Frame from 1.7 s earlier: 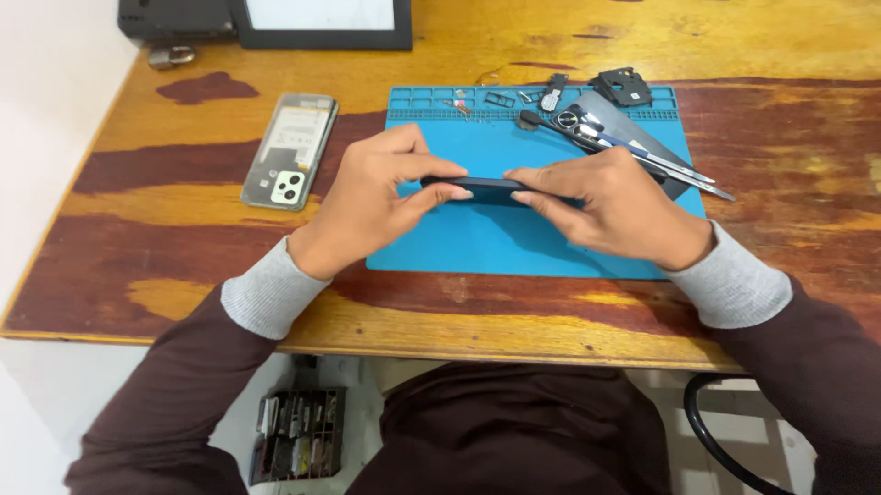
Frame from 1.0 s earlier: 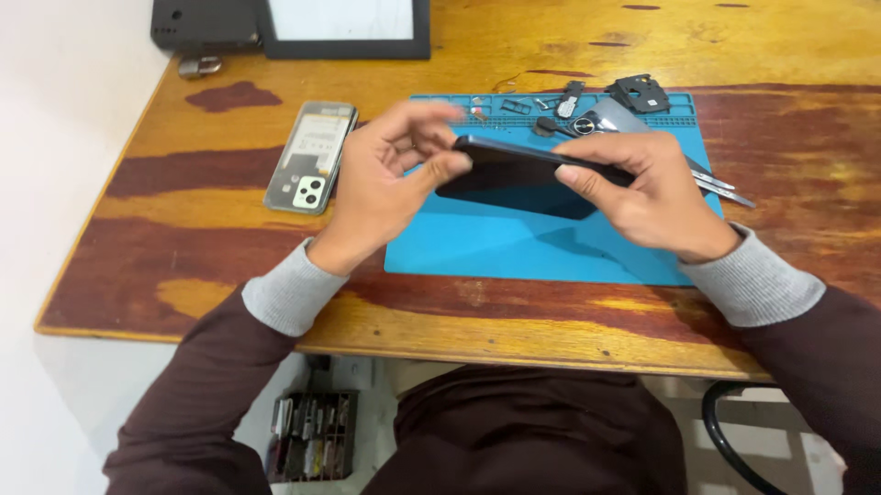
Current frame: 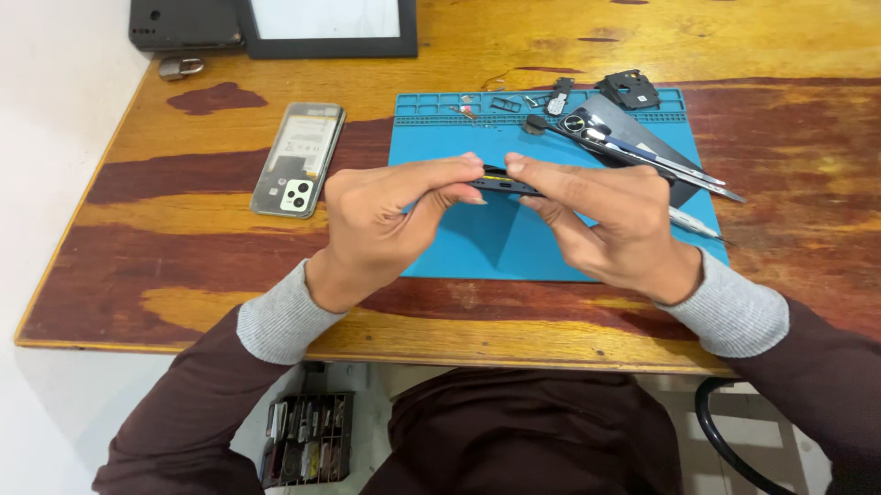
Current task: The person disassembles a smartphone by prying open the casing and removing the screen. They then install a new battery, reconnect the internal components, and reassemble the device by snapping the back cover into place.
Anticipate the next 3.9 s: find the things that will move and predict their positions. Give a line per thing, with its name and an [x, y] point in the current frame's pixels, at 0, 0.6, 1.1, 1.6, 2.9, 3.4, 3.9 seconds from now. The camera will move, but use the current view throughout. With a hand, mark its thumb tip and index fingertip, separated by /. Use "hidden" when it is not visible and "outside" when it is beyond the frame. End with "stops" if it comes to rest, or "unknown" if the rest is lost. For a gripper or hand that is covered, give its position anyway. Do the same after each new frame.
dark smartphone with exposed battery: [498, 182] [495, 178] [490, 189] [486, 189] [495, 151] [527, 153] [515, 160]
left hand: [455, 175]/[472, 158] [470, 192]/[469, 173] [483, 196]/[483, 175] [449, 194]/[434, 174] [417, 145]/[409, 135] [442, 157]/[440, 143] [438, 158]/[442, 136]
right hand: [533, 192]/[516, 163] [548, 194]/[533, 150] [516, 205]/[502, 182] [523, 203]/[513, 174] [566, 165]/[555, 140] [608, 104]/[580, 134] [553, 207]/[545, 121]

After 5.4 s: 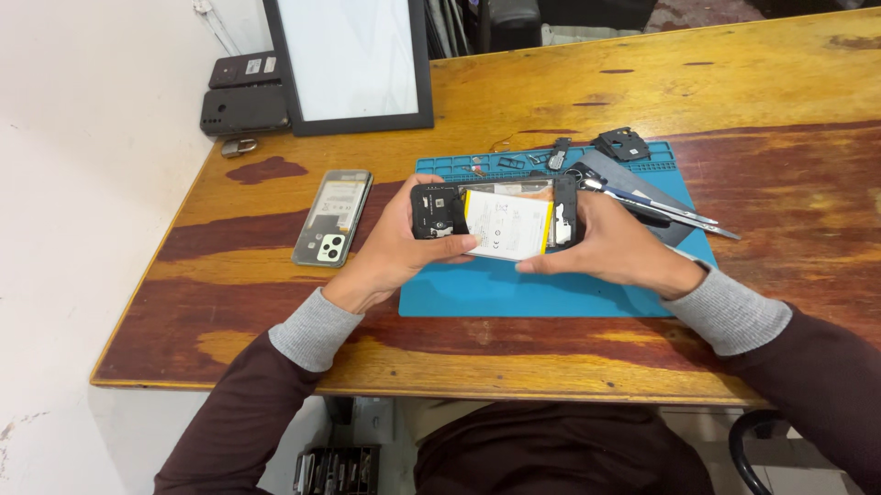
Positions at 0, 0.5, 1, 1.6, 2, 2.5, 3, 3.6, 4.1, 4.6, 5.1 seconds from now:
dark smartphone with exposed battery: [494, 216] [487, 213] [491, 226] [489, 228] [494, 236] [488, 246] [494, 256] [499, 256] stops
left hand: [471, 240]/[454, 196] [465, 232]/[449, 188] [470, 238]/[457, 196] [471, 233]/[459, 201] [476, 246]/[466, 206] [471, 288]/[446, 219] [512, 308]/[513, 234] [522, 298]/[506, 242] [521, 286]/[503, 233] stops
right hand: [528, 273]/[515, 210] [526, 268]/[541, 166] [529, 278]/[531, 214] [526, 284]/[530, 207] [533, 287]/[539, 228] [527, 294]/[526, 227] [561, 267]/[540, 231] [551, 245]/[541, 236] [541, 236]/[543, 226] [565, 262]/[541, 254] [572, 241]/[554, 232]

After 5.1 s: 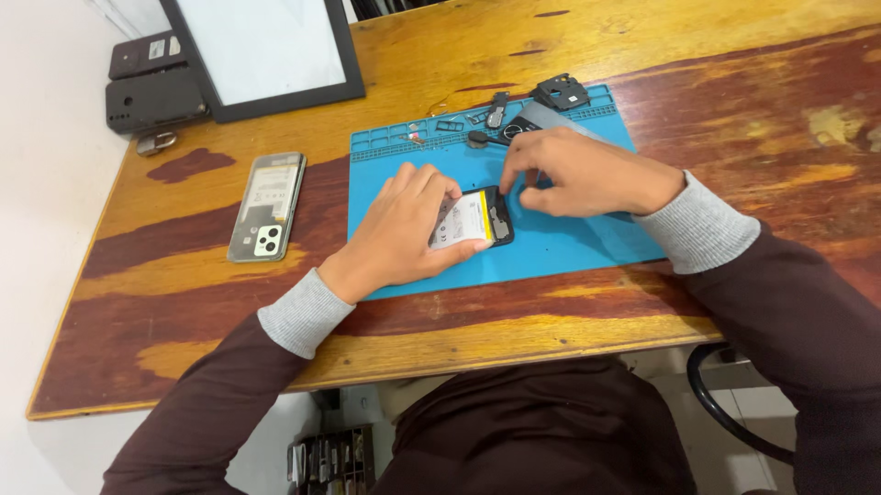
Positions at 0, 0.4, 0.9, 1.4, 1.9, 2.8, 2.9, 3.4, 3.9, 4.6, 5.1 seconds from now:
dark smartphone with exposed battery: [452, 221] [444, 215] [441, 213] [442, 212] [454, 222] [449, 249] [441, 255] [432, 256] [441, 214] [449, 224] [445, 224]
left hand: [480, 250]/[453, 201] [476, 239]/[446, 190] [469, 241]/[435, 188] [467, 239]/[435, 181] [458, 231]/[439, 216] [440, 269]/[429, 248] [425, 272]/[409, 250] [417, 273]/[399, 261] [378, 192]/[388, 181] [401, 210]/[400, 194] [424, 265]/[412, 201]
right hand: [524, 201]/[506, 193] [495, 245]/[469, 178] [489, 236]/[477, 177] [484, 220]/[480, 169] [490, 228]/[506, 209] [481, 261]/[479, 241] [482, 262]/[481, 241] [461, 265]/[457, 244] [492, 172]/[501, 191] [496, 197]/[504, 182] [512, 263]/[501, 190]

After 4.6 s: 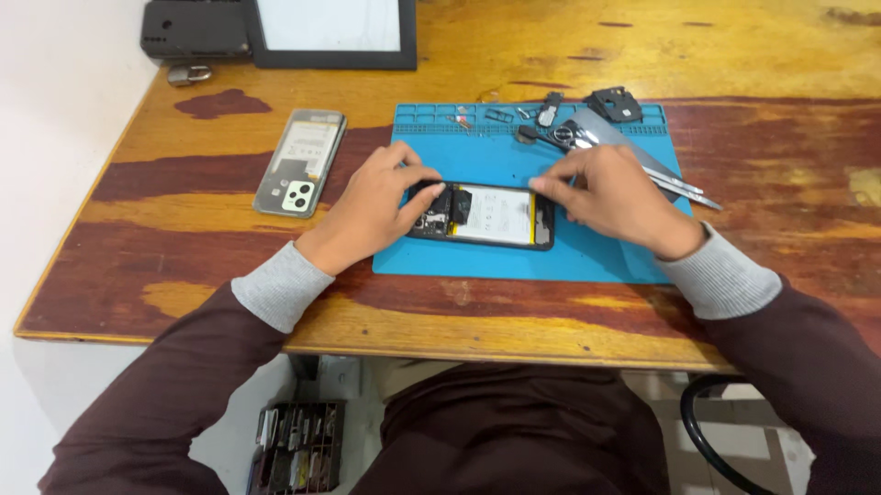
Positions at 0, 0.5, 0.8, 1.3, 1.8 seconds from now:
left hand: [439, 192]/[440, 176] [453, 250]/[450, 185] [430, 248]/[450, 177] [411, 252]/[430, 192] [464, 255]/[459, 167]
right hand: [533, 196]/[540, 183] [538, 263]/[536, 191] stops

